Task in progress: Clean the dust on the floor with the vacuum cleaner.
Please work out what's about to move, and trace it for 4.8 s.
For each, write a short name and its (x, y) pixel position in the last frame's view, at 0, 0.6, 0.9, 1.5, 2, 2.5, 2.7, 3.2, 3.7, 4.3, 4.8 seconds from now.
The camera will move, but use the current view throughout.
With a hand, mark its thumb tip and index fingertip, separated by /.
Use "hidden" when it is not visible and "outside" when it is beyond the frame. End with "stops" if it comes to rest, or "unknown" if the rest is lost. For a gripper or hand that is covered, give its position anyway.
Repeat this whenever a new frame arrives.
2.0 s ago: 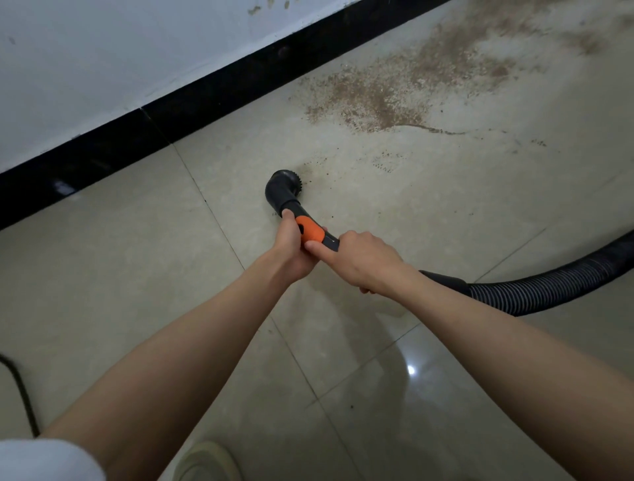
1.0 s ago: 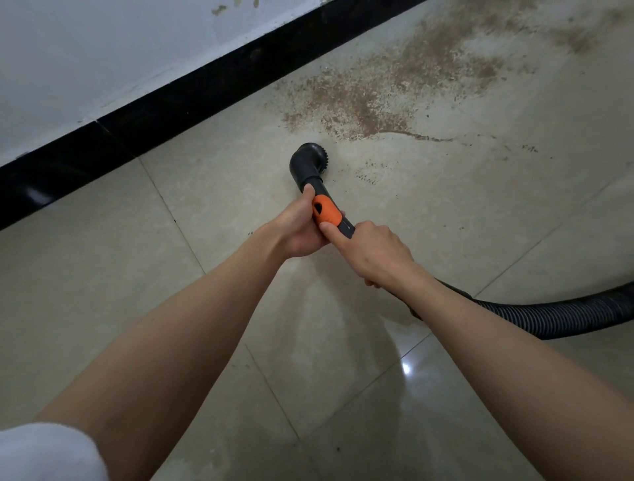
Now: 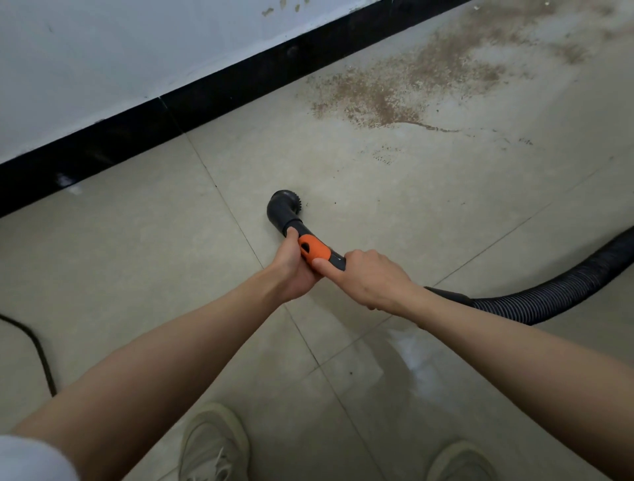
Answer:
black vacuum hose with orange-trimmed handle and brush nozzle: (333, 258) (359, 270) (380, 255) (405, 196) (425, 201) (422, 273) (444, 279) (474, 257) (531, 325) (455, 280) (466, 221)
left hand: (295, 228)/(324, 242) (323, 233)/(350, 252) (345, 218)/(370, 238) (375, 164)/(397, 184) (399, 164)/(409, 188) (382, 232)/(397, 248) (402, 235)/(415, 255) (438, 210)/(443, 234) (492, 266)/(498, 292) (407, 239)/(417, 258) (429, 185)/(439, 207)
right hand: (311, 259)/(347, 280) (338, 269)/(372, 294) (359, 254)/(391, 280) (390, 192)/(416, 220) (411, 193)/(430, 226) (408, 269)/(433, 296) (428, 275)/(453, 303) (463, 250)/(478, 281) (514, 315)/(534, 349) (442, 279)/(467, 305) (454, 214)/(475, 244)

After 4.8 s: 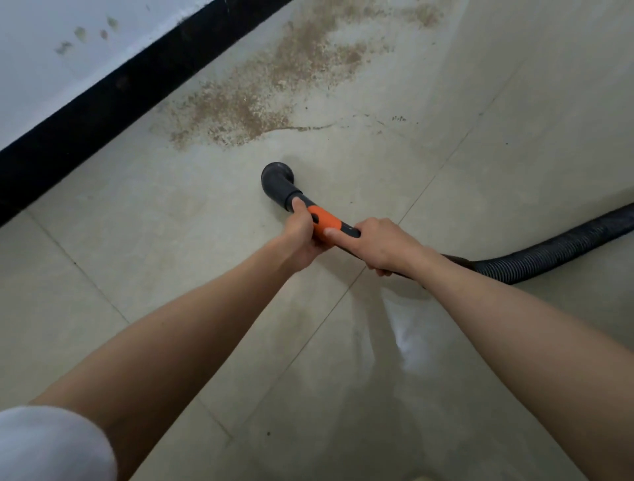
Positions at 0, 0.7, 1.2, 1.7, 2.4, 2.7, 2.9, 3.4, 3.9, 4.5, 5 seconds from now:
black vacuum hose with orange-trimmed handle and brush nozzle: (345, 228) (379, 167) (430, 165) (495, 144) (516, 161) (556, 138) (533, 143) (426, 134) (356, 142) (277, 162) (315, 164)
left hand: (300, 200)/(323, 217) (338, 145)/(353, 167) (384, 147)/(401, 166) (462, 105)/(462, 132) (472, 126)/(479, 149) (537, 100)/(529, 125) (514, 106)/(509, 129) (402, 99)/(411, 116) (328, 108)/(342, 132) (241, 132)/(263, 153) (278, 135)/(298, 154)
right hand: (321, 231)/(359, 251) (356, 162)/(394, 191) (410, 155)/(437, 183) (485, 123)/(498, 159) (509, 133)/(512, 178) (555, 108)/(549, 153) (532, 113)/(529, 156) (416, 107)/(429, 149) (342, 116)/(360, 158) (255, 134)/(281, 177) (295, 140)/(319, 177)

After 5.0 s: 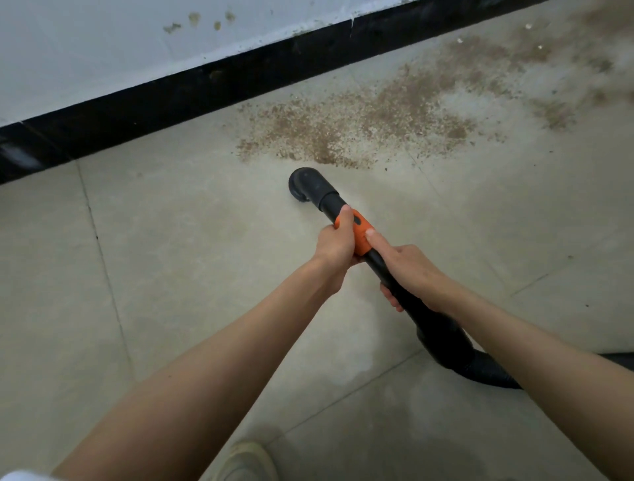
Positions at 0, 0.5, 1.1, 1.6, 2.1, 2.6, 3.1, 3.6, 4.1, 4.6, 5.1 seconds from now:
black vacuum hose with orange-trimmed handle and brush nozzle: (372, 256) (400, 273) (271, 198) (293, 205) (244, 186) (253, 177) (289, 150) (278, 172) (306, 146) (335, 130) (282, 174)
left hand: (346, 208)/(358, 229) (377, 224)/(386, 243) (234, 171)/(253, 187) (261, 168)/(276, 178) (212, 159)/(245, 183) (228, 146)/(249, 169) (262, 122)/(284, 152) (246, 150)/(271, 168) (279, 123)/(298, 145) (308, 102)/(332, 122) (249, 152)/(273, 168)
right hand: (363, 228)/(371, 272) (391, 247)/(400, 289) (244, 190)/(275, 222) (295, 209)/(322, 233) (251, 200)/(295, 210) (284, 195)/(311, 202) (318, 172)/(344, 190) (305, 187)/(329, 194) (327, 164)/(354, 176) (351, 149)/(378, 163) (307, 187)/(339, 193)

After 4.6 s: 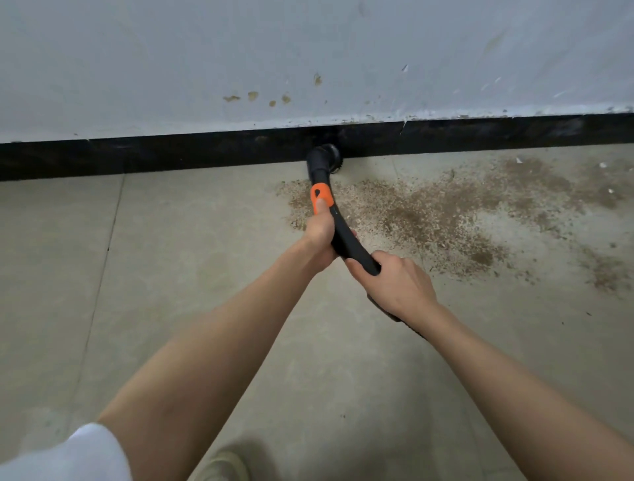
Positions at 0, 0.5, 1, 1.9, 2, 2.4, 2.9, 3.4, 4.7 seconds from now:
black vacuum hose with orange-trimmed handle and brush nozzle: (342, 229) (276, 256) (370, 240) (313, 266) (335, 265) (403, 256) (326, 275) (346, 289) (339, 317)
left hand: (326, 195)/(346, 217) (253, 225)/(276, 242) (354, 201)/(367, 227) (290, 234)/(304, 249) (313, 229)/(324, 246) (388, 217)/(396, 239) (297, 235)/(311, 253) (320, 251)/(328, 266) (311, 278)/(319, 291)
right hand: (349, 256)/(373, 276) (289, 282)/(320, 295) (372, 264)/(394, 289) (325, 294)/(353, 313) (345, 292)/(372, 313) (411, 279)/(429, 306) (335, 303)/(361, 321) (359, 318)/(385, 337) (358, 349)/(388, 366)

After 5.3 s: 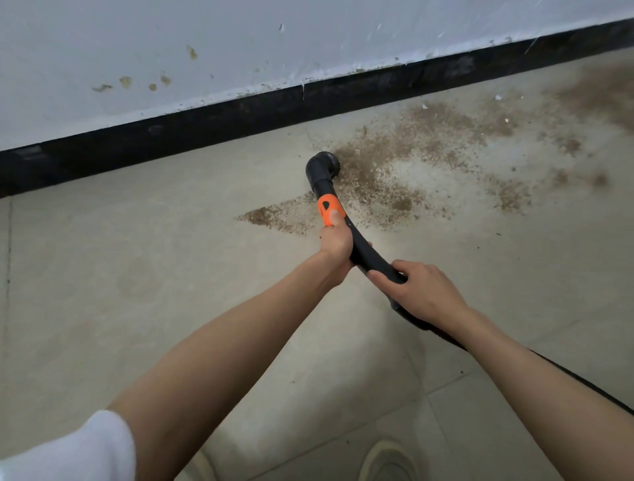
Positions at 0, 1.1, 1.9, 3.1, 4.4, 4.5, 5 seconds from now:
black vacuum hose with orange-trimmed handle and brush nozzle: (359, 245) (295, 306) (364, 252) (362, 304) (306, 310) (317, 304) (388, 353)
left hand: (335, 208)/(345, 227) (266, 276)/(282, 287) (346, 217)/(353, 237) (344, 274)/(360, 292) (277, 277)/(304, 298) (290, 270)/(313, 291) (357, 315)/(378, 335)
right hand: (370, 268)/(392, 288) (319, 336)/(350, 344) (381, 283)/(400, 298) (372, 326)/(400, 344) (322, 331)/(353, 342) (331, 326)/(362, 338) (403, 375)/(429, 384)

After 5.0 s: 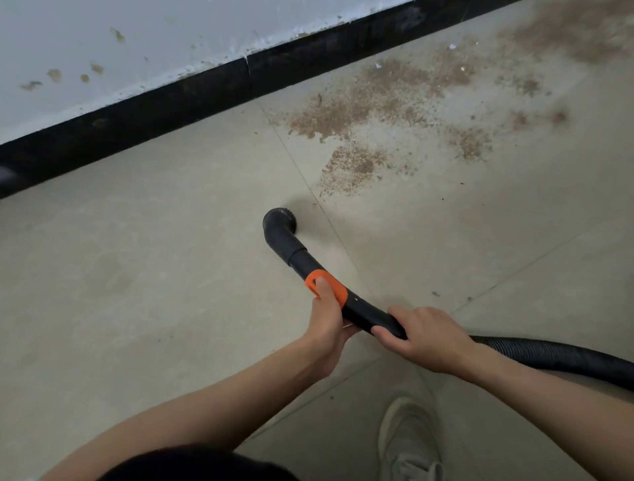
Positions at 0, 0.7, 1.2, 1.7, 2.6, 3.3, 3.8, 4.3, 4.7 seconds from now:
black vacuum hose with orange-trimmed handle and brush nozzle: (357, 308) (384, 294) (395, 275) (370, 223) (394, 245) (336, 200) (270, 165) (311, 145) (268, 182)
left hand: (323, 277)/(348, 294) (355, 258)/(374, 276) (370, 242)/(386, 263) (348, 195)/(366, 215) (373, 214)/(389, 237) (312, 171)/(329, 194) (243, 142)/(263, 162) (291, 120)/(309, 143) (239, 161)/(260, 179)
right hand: (370, 326)/(397, 331) (397, 312)/(422, 319) (407, 293)/(430, 302) (381, 239)/(412, 251) (405, 264)/(425, 276) (344, 214)/(370, 225) (278, 178)/(303, 187) (315, 159)/(338, 175) (276, 192)/(304, 205)

